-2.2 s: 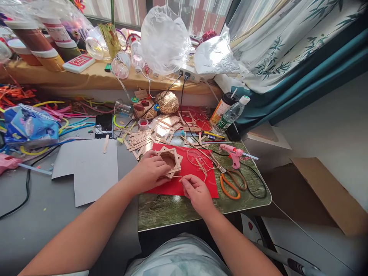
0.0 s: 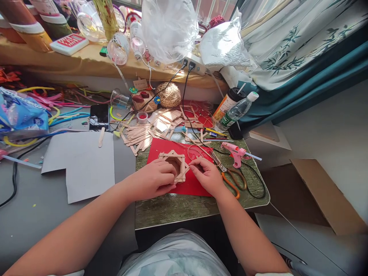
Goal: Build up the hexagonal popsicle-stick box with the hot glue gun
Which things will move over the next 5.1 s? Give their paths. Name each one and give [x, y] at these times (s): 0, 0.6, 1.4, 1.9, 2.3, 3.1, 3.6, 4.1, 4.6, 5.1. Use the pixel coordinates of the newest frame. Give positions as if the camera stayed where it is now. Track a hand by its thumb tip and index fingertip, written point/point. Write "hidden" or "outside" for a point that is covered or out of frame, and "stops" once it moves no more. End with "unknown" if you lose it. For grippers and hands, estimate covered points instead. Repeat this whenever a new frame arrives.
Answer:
piece of twine: [191, 157] [192, 156] [194, 156] [194, 156] [194, 156] [192, 160] [191, 157] [191, 155] [192, 165] [192, 156]
right hand: [191, 166]/[189, 166] [190, 165]/[190, 166] [191, 165]/[188, 165] [191, 167]/[188, 167] [192, 167]/[187, 164] [192, 177]/[185, 176] [191, 168]/[184, 168] [190, 165]/[188, 165] [194, 170]/[190, 167] [192, 164]/[190, 163]

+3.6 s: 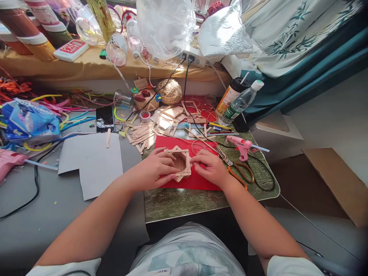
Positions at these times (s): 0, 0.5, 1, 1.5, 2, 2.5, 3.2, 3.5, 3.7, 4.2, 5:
popsicle-stick box: [179, 163] [179, 163] [180, 162] [180, 162] [180, 162] [180, 162] [176, 153] [173, 149] [171, 147] [169, 146] [168, 150]
piece of twine: [194, 152] [194, 150] [195, 161] [195, 152] [196, 150] [198, 149] [201, 146] [200, 145] [196, 148] [204, 159] [197, 150]
left hand: [175, 177]/[180, 176] [178, 181]/[177, 178] [178, 182]/[177, 177] [178, 181]/[177, 177] [179, 180]/[179, 176] [178, 178]/[180, 176] [165, 149]/[168, 151] [162, 143]/[165, 144] [162, 144]/[163, 144] [165, 149]/[163, 151] [174, 163]/[173, 162]
right hand: [195, 163]/[189, 163] [194, 160]/[192, 160] [198, 165]/[194, 162] [196, 159]/[194, 159] [196, 159]/[195, 162] [196, 160]/[195, 164] [201, 155]/[195, 153] [199, 154]/[193, 150] [194, 155]/[189, 152] [179, 168]/[173, 168] [181, 163]/[177, 161]

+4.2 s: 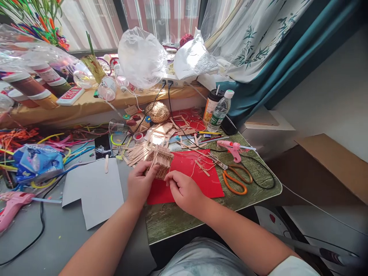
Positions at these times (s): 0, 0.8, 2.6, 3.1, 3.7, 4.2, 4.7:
piece of twine: [193, 169] [185, 162] hidden hidden [180, 162] [184, 160] [183, 158]
left hand: [156, 166]/[156, 167] [168, 177]/[168, 177] [170, 180]/[169, 180] [169, 181]/[170, 179] [166, 181]/[171, 179] [167, 175]/[168, 179] [167, 176]/[170, 178]
right hand: [171, 182]/[166, 183] [173, 176]/[170, 175] unknown

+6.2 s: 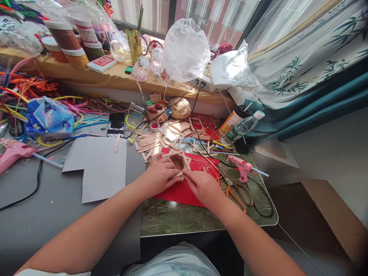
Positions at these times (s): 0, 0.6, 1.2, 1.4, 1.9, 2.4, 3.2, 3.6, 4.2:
piece of twine: [198, 165] [198, 165] [197, 163] [197, 162] [198, 163] [198, 163] [192, 182] [195, 175] [199, 164]
left hand: [180, 178]/[178, 177] [178, 177]/[179, 176] [180, 177]/[179, 175] [180, 177]/[179, 174] [180, 177]/[180, 176] [181, 177]/[180, 175] [181, 175]/[180, 173] [172, 155]/[174, 159] [171, 156]/[177, 155]
right hand: [188, 177]/[181, 173] [181, 180]/[177, 180] [185, 176]/[181, 176] [186, 176]/[181, 176] [186, 175]/[182, 175] [186, 175]/[182, 174] [199, 172]/[197, 165] [199, 180]/[199, 172] [197, 173]/[201, 164]

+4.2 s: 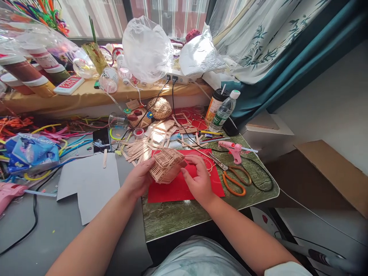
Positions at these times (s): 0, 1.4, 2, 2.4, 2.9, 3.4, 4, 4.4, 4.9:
pink hot glue gun: [233, 149] [233, 149] [233, 149] [233, 149] [231, 146] [215, 168] [209, 169] [213, 175] [211, 176]
piece of twine: [185, 159] hidden [180, 178] [184, 203] stops
left hand: [156, 159]/[164, 156] [169, 175]/[172, 171] [169, 179]/[173, 175] [172, 187]/[177, 184] [172, 183]/[175, 182] [173, 184]/[175, 181] [173, 185]/[178, 177] [172, 187]/[173, 182] [174, 186]/[183, 178]
right hand: [184, 168]/[186, 159] [175, 180]/[182, 158] [183, 180]/[180, 181] [229, 164]/[231, 164] [227, 151]/[230, 150] [209, 172]/[210, 168] [200, 173]/[204, 168] [204, 179]/[206, 175] [200, 180]/[202, 177]

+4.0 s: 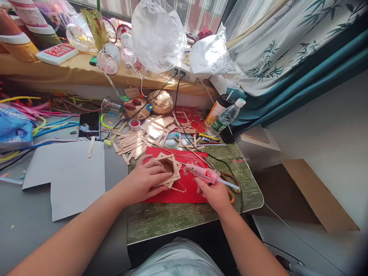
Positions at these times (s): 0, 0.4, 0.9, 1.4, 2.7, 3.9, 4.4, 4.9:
popsicle-stick box: [167, 169] [168, 169] [167, 169] [167, 169] [165, 169] [160, 163] stops
pink hot glue gun: [204, 174] [208, 181] [206, 181] [192, 200] [192, 195] [187, 183] stops
left hand: [165, 186]/[171, 179] [165, 189]/[167, 184] [167, 187]/[177, 181] [165, 182]/[171, 181] [164, 183]/[166, 182] [162, 174]/[162, 175] stops
right hand: [195, 177]/[198, 172] [199, 184]/[200, 180] [195, 184]/[196, 181] [186, 203]/[192, 208] [188, 201]/[191, 205] [187, 188]/[178, 182] [186, 186]/[175, 176] [183, 186]/[176, 176]

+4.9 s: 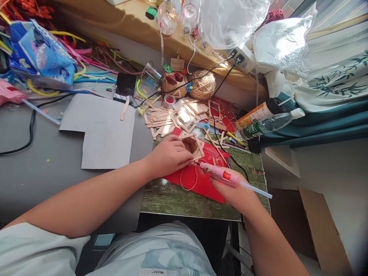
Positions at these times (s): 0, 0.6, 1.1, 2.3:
pink hot glue gun: [221, 176] [234, 173] [220, 171] [234, 173]
left hand: [193, 160]/[190, 161] [191, 159]/[187, 162] [182, 136]/[180, 139] [188, 152]/[180, 155]
right hand: [209, 179]/[203, 166] [226, 175]/[224, 173] [208, 175]/[213, 171] [223, 177]/[220, 173]

